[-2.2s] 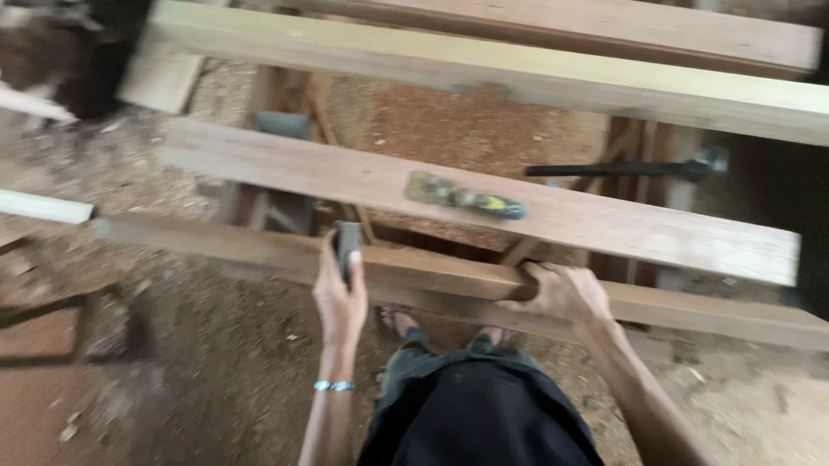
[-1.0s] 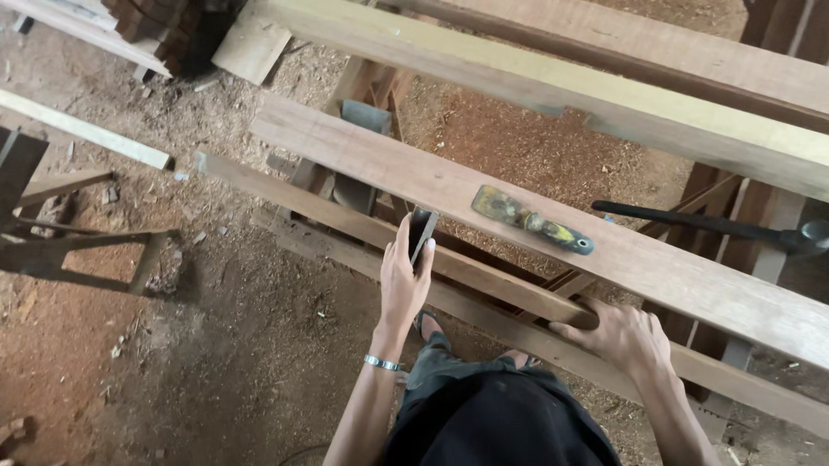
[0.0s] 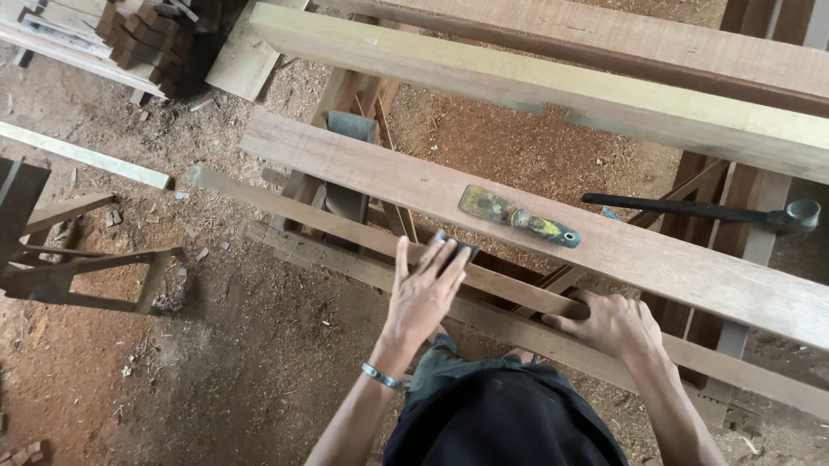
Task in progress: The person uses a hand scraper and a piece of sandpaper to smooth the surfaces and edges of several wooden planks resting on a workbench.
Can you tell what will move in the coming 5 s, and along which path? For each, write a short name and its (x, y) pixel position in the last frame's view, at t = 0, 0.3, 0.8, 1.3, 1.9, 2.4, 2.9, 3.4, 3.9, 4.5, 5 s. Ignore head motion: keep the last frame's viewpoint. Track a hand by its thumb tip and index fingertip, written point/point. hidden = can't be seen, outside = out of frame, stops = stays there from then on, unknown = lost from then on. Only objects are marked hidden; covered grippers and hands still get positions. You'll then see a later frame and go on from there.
folded dark sandpaper: (452, 254) (417, 237) (379, 225) (373, 226) (373, 227) (382, 229) (388, 212) (400, 231) (407, 219) (424, 231) (407, 228)
long brown plank with a pale tip: (521, 293) (519, 297) (516, 294) (512, 290) (511, 301) (505, 301) (506, 305) (511, 312) (513, 315) (521, 309) (511, 317)
left hand: (462, 275)/(467, 250) (429, 257)/(420, 231) (409, 249)/(407, 235) (403, 237)/(394, 231) (392, 238)/(384, 240) (403, 249)/(386, 225) (417, 236)/(410, 218) (422, 237)/(414, 227) (432, 228)/(428, 228) (441, 229)/(433, 235) (427, 233)/(422, 243)
right hand: (549, 321)/(581, 296) (545, 328)/(572, 303) (541, 328)/(568, 290) (520, 323)/(553, 283) (521, 331)/(558, 293) (521, 325)/(550, 294) (525, 337)/(559, 309) (534, 342)/(562, 309) (532, 345)/(559, 310) (537, 338)/(562, 309) (534, 348)/(560, 315)

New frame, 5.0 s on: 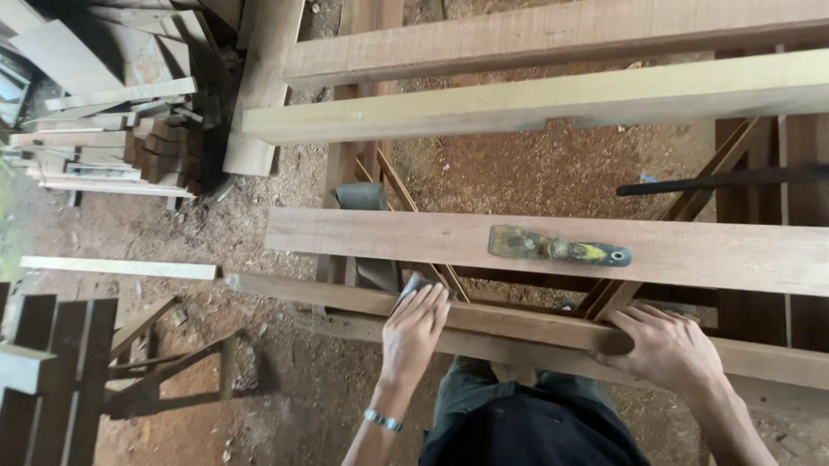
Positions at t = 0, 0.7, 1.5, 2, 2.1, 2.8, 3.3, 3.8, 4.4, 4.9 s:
folded dark sandpaper: (422, 289) (301, 274) (327, 293) (330, 292) (295, 287) (350, 286) (342, 293) (351, 296) (345, 298) (433, 301)
left hand: (443, 290)/(442, 295) (321, 254)/(327, 270) (332, 295)/(348, 298) (340, 306)/(349, 294) (307, 281)/(312, 273) (364, 272)/(360, 304) (353, 304)/(367, 300) (366, 311)/(375, 304) (362, 295)/(370, 296) (454, 313)/(458, 307)

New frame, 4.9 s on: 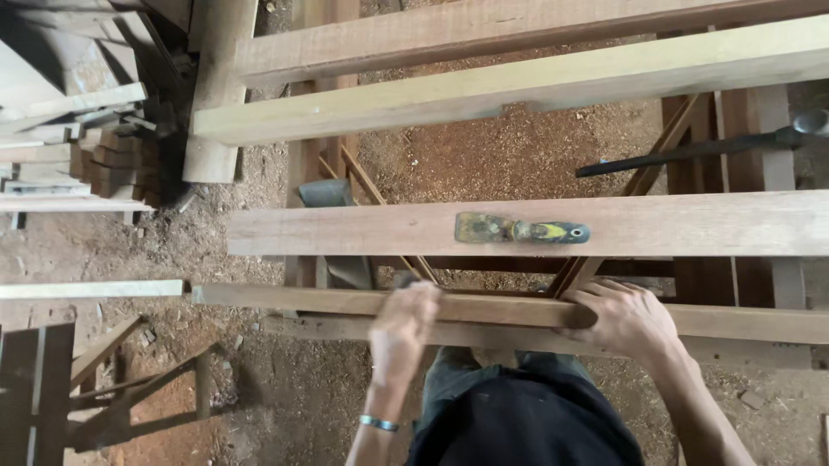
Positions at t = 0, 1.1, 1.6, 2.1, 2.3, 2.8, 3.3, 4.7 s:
folded dark sandpaper: (411, 283) (392, 281) (334, 268) (253, 287) (232, 293) (240, 296) (261, 296) (233, 300)
long brown plank with a pale tip: (528, 312) (526, 307) (539, 302) (530, 314) (520, 310) (512, 315) (535, 319) (511, 324)
left hand: (430, 293)/(435, 289) (424, 298)/(417, 276) (356, 284)/(359, 276) (274, 291)/(271, 277) (251, 294)/(256, 289) (260, 298)/(253, 287) (279, 312)/(279, 297) (252, 314)/(249, 296)
right hand: (559, 339)/(576, 290) (557, 329)/(576, 279) (478, 287)/(503, 267) (453, 310)/(492, 295) (445, 319)/(478, 280) (436, 322)/(461, 275) (465, 329)/(491, 285) (446, 336)/(471, 291)

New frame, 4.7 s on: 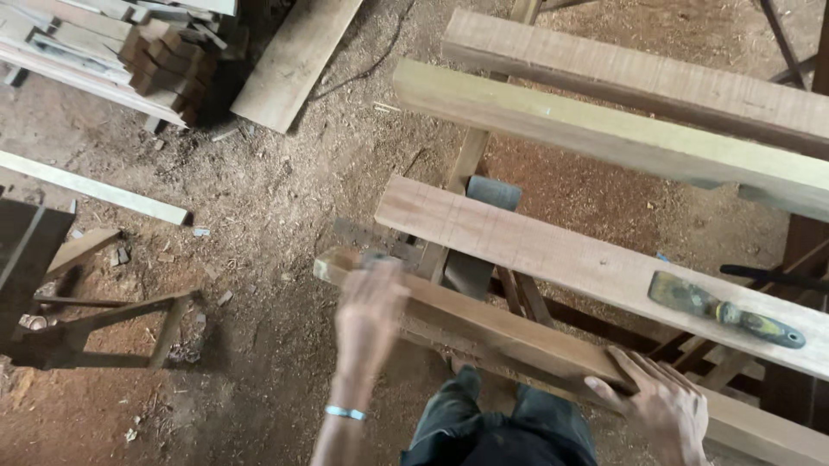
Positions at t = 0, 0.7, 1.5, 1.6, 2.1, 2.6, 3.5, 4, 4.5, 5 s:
folded dark sandpaper: (378, 264) (346, 264) (461, 317) (406, 288) (431, 303) (430, 311) (386, 263) (328, 257) (421, 276) (421, 290)
long brown plank with a pale tip: (686, 404) (644, 380) (649, 389) (649, 390) (642, 384) (649, 385) (688, 407) (694, 402) (698, 390) (677, 370)
left hand: (397, 289)/(398, 267) (389, 284)/(392, 269) (471, 346)/(470, 323) (410, 298)/(414, 282) (447, 315)/(450, 308) (436, 327)/(438, 308) (405, 276)/(403, 263) (350, 263)/(340, 239) (426, 295)/(425, 273) (426, 313)/(423, 286)
right hand: (590, 389)/(621, 352) (607, 397)/(585, 367) (597, 398)/(589, 355) (601, 389)/(618, 348) (597, 382)/(617, 344) (595, 383)/(613, 347) (593, 382)/(618, 344) (599, 377)/(616, 341) (605, 381)/(626, 341) (607, 354)/(634, 318)

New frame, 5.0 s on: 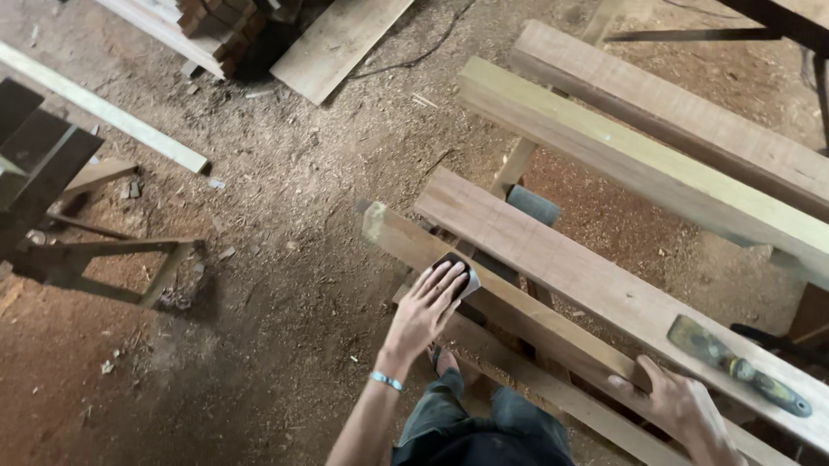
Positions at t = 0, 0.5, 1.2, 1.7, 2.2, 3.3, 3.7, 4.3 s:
folded dark sandpaper: (457, 276) (486, 281) (438, 260) (422, 243) (479, 268) (445, 236) (566, 319) (557, 308)
long brown plank with a pale tip: (686, 406) (688, 399) (677, 405) (693, 418) (699, 418) (696, 412) (690, 400) (695, 405)
left hand: (457, 299)/(461, 273) (487, 304)/(498, 279) (427, 280)/(442, 255) (424, 270)/(433, 250) (476, 301)/(488, 270) (446, 258)/(460, 231) (562, 345)/(578, 314) (554, 337)/(565, 308)
right hand: (620, 378)/(650, 350) (642, 362)/(649, 340) (621, 378)/(655, 363) (641, 394)/(610, 373) (619, 387)/(652, 364) (614, 373)/(645, 349) (608, 361)/(642, 338) (611, 364)/(643, 344)

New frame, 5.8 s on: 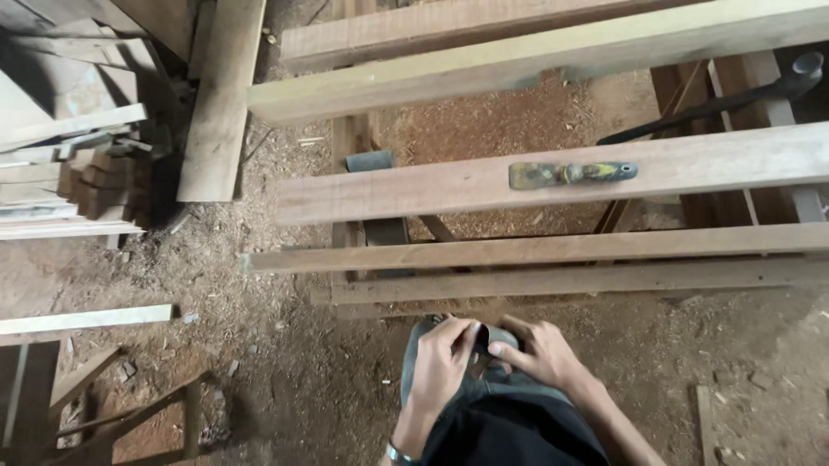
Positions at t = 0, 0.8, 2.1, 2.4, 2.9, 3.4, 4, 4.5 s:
folded dark sandpaper: (481, 343) (437, 299) (453, 279) (393, 284) (399, 284) (426, 290) (463, 272) (474, 273)
long brown plank with a pale tip: (570, 249) (520, 255) (509, 250) (519, 262) (515, 259) (525, 256) (526, 255) (517, 252)
left hand: (477, 328)/(476, 326) (386, 288)/(378, 263) (368, 282)/(350, 257) stops
right hand: (489, 351)/(501, 336) (431, 313)/(440, 301) (440, 278)/(454, 277) (387, 283)/(404, 288) (396, 289)/(413, 292) (428, 287)/(421, 290) (449, 268)/(457, 275) (463, 274)/(465, 285)

